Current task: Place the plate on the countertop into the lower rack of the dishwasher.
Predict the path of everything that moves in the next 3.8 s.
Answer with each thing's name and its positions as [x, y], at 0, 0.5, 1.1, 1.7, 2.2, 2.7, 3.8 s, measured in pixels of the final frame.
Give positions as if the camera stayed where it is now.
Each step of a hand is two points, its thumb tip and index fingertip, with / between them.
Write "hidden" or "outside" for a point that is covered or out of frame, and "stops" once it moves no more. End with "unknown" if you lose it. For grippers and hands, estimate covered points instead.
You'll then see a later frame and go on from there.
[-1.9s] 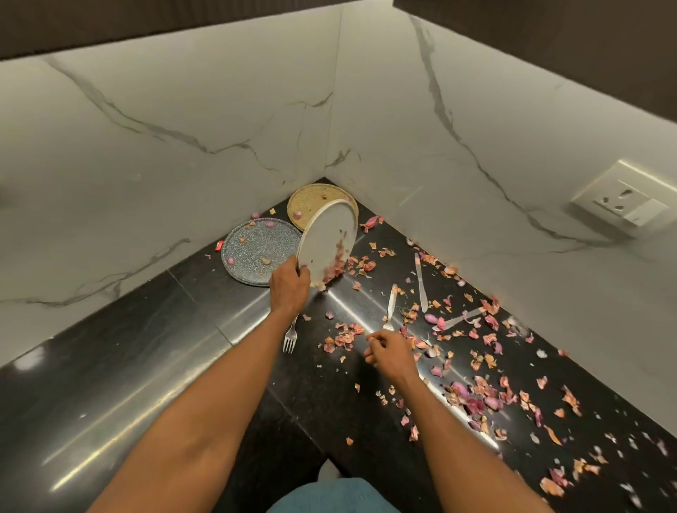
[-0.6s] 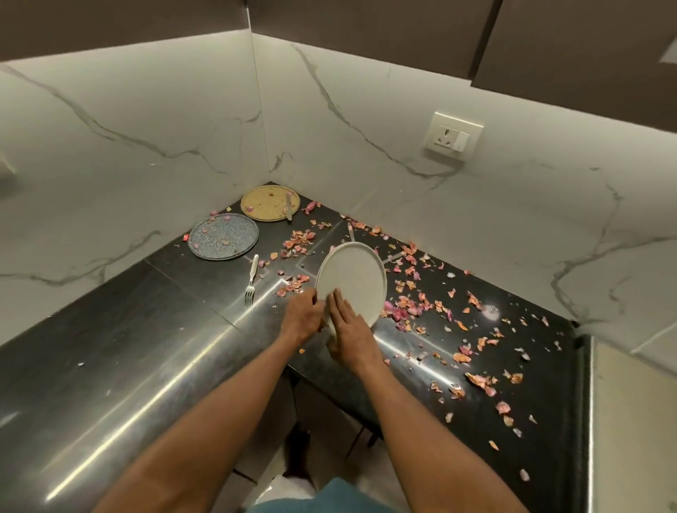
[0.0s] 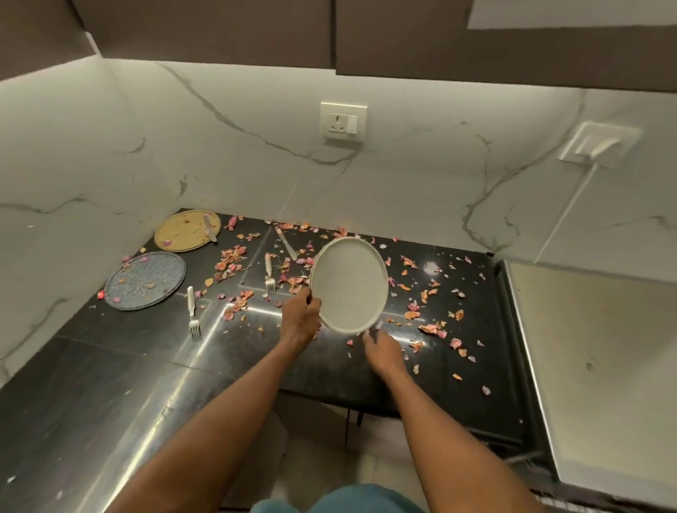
white plate: [349, 285] [431, 368] [541, 504] outside outside outside outside
left hand: [316, 299]/[320, 303] [393, 378]/[399, 377] [496, 499]/[497, 499] outside outside outside/[504, 505] [512, 494]/[511, 484]
right hand: [366, 335]/[371, 337] [449, 415]/[447, 416] outside outside outside outside outside

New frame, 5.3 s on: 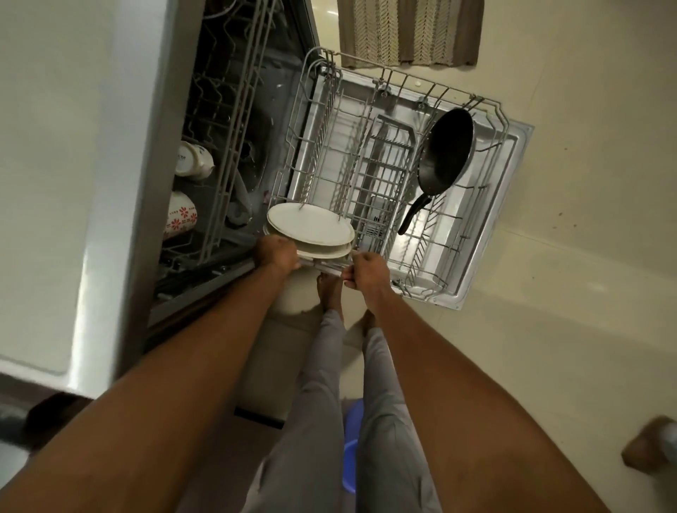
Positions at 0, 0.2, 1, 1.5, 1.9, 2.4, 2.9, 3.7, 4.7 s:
left hand: [290, 250]/[294, 245] [299, 276]/[310, 277] [226, 483]/[245, 484] outside outside outside outside outside outside
right hand: [356, 256]/[347, 264] [362, 272]/[353, 278] [316, 413]/[325, 425] outside outside outside outside outside outside

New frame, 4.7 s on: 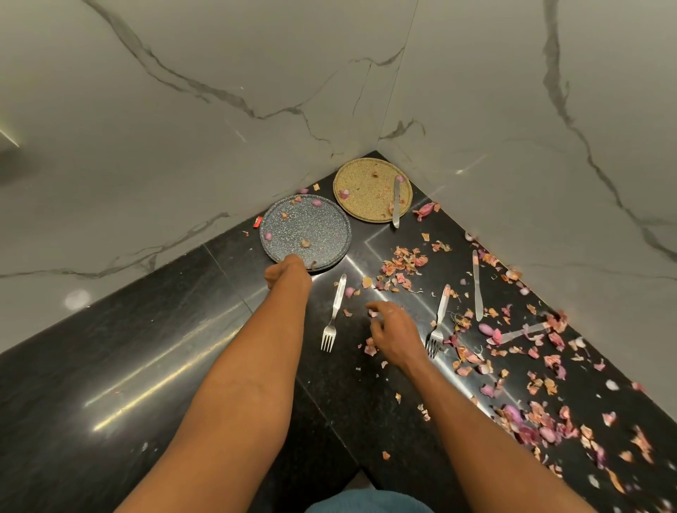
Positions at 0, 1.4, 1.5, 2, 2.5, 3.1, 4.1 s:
grey speckled plate: [306, 233] [334, 225] [351, 246] [447, 343] [549, 510] outside outside
left hand: [295, 256]/[283, 268] [312, 265]/[317, 257] [332, 286]/[331, 271] [428, 383]/[423, 365] outside/[514, 501] outside outside
right hand: [375, 320]/[367, 306] [393, 323]/[395, 304] [404, 327]/[407, 309] [477, 390]/[475, 387] outside outside outside

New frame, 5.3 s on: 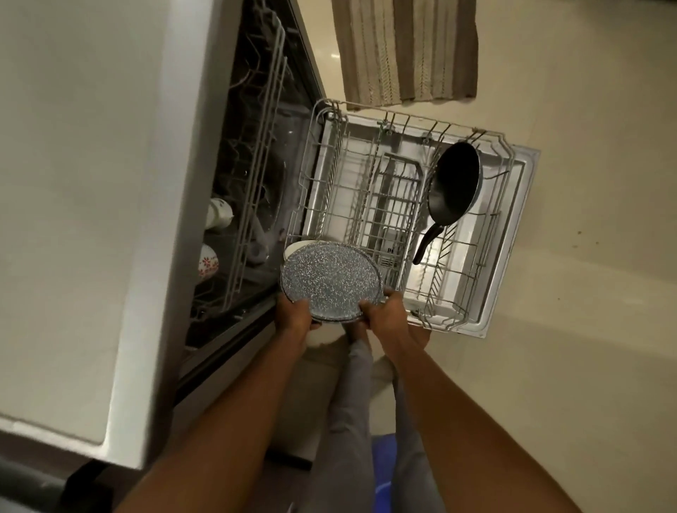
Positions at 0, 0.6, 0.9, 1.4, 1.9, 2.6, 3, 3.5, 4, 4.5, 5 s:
grey speckled plate: [331, 281] [324, 263] [327, 257] [329, 251] [332, 247] [332, 247] [332, 247] hidden hidden hidden hidden
left hand: [304, 304]/[295, 291] [297, 271]/[287, 265] [310, 261]/[296, 256] [315, 265]/[296, 259] [337, 289]/[340, 283] [275, 450]/[283, 417] outside outside outside outside outside
right hand: [365, 304]/[382, 294] [353, 275]/[363, 271] [359, 265]/[370, 266] [362, 262]/[370, 264] [398, 280]/[393, 277] [394, 388]/[391, 389] outside outside outside outside outside

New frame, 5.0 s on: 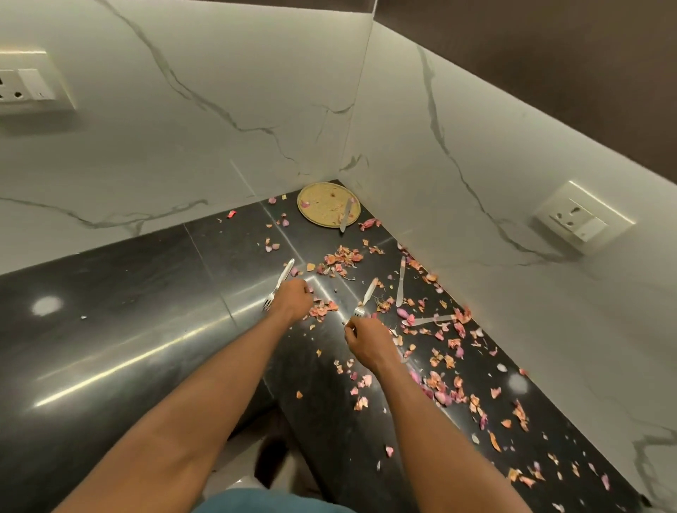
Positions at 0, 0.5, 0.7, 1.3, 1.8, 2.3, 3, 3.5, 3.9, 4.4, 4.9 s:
yellow speckled plate: [328, 204] [328, 204] [328, 204] [328, 204] [324, 206] [321, 186] [319, 199] [353, 313] [399, 415] outside outside
table knife: [346, 215] [346, 215] [346, 215] [346, 215] [346, 219] [338, 217] [327, 247] stops
left hand: [303, 297]/[307, 302] [302, 251]/[306, 254] [305, 240]/[311, 241] [309, 214]/[303, 222] [308, 213]/[308, 211] [301, 191]/[299, 190] [287, 206]/[289, 211] [320, 332]/[321, 317] [355, 438]/[359, 430] outside outside
right hand: [350, 329]/[350, 341] [337, 280]/[336, 291] [333, 272]/[333, 280] [342, 259]/[341, 267] [345, 273]/[344, 281] [356, 285]/[356, 296] [351, 308]/[349, 320] [393, 368]/[392, 376] [419, 476]/[411, 475] outside outside

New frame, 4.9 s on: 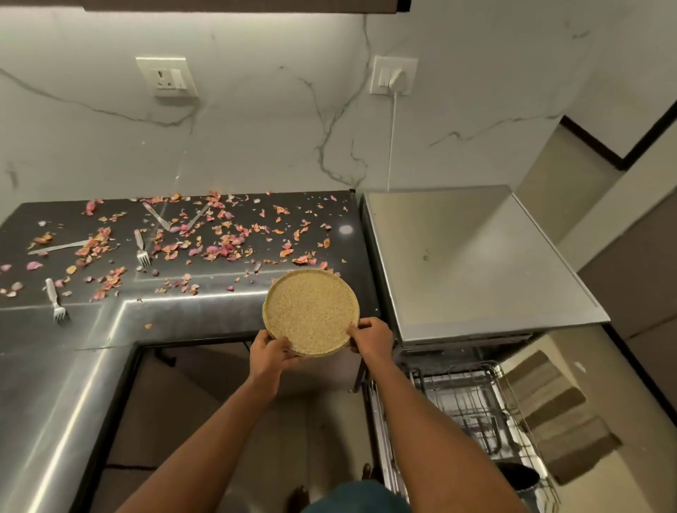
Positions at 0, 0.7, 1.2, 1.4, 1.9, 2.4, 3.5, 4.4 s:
yellow speckled plate: [311, 312] [226, 264] [308, 273] [358, 283] [460, 363] [515, 393] [449, 413] [437, 396]
left hand: [286, 346]/[284, 334] [219, 295]/[203, 285] [290, 297]/[285, 287] [333, 303]/[330, 289] [424, 364]/[426, 350] [478, 389]/[479, 376] [424, 398]/[430, 391] [420, 384]/[420, 379]
right hand: [346, 328]/[353, 329] [306, 257]/[298, 258] [348, 288]/[344, 305] [383, 307]/[383, 317] [471, 406]/[466, 413] [527, 439]/[516, 446] [443, 442]/[451, 454] [437, 420]/[440, 428]

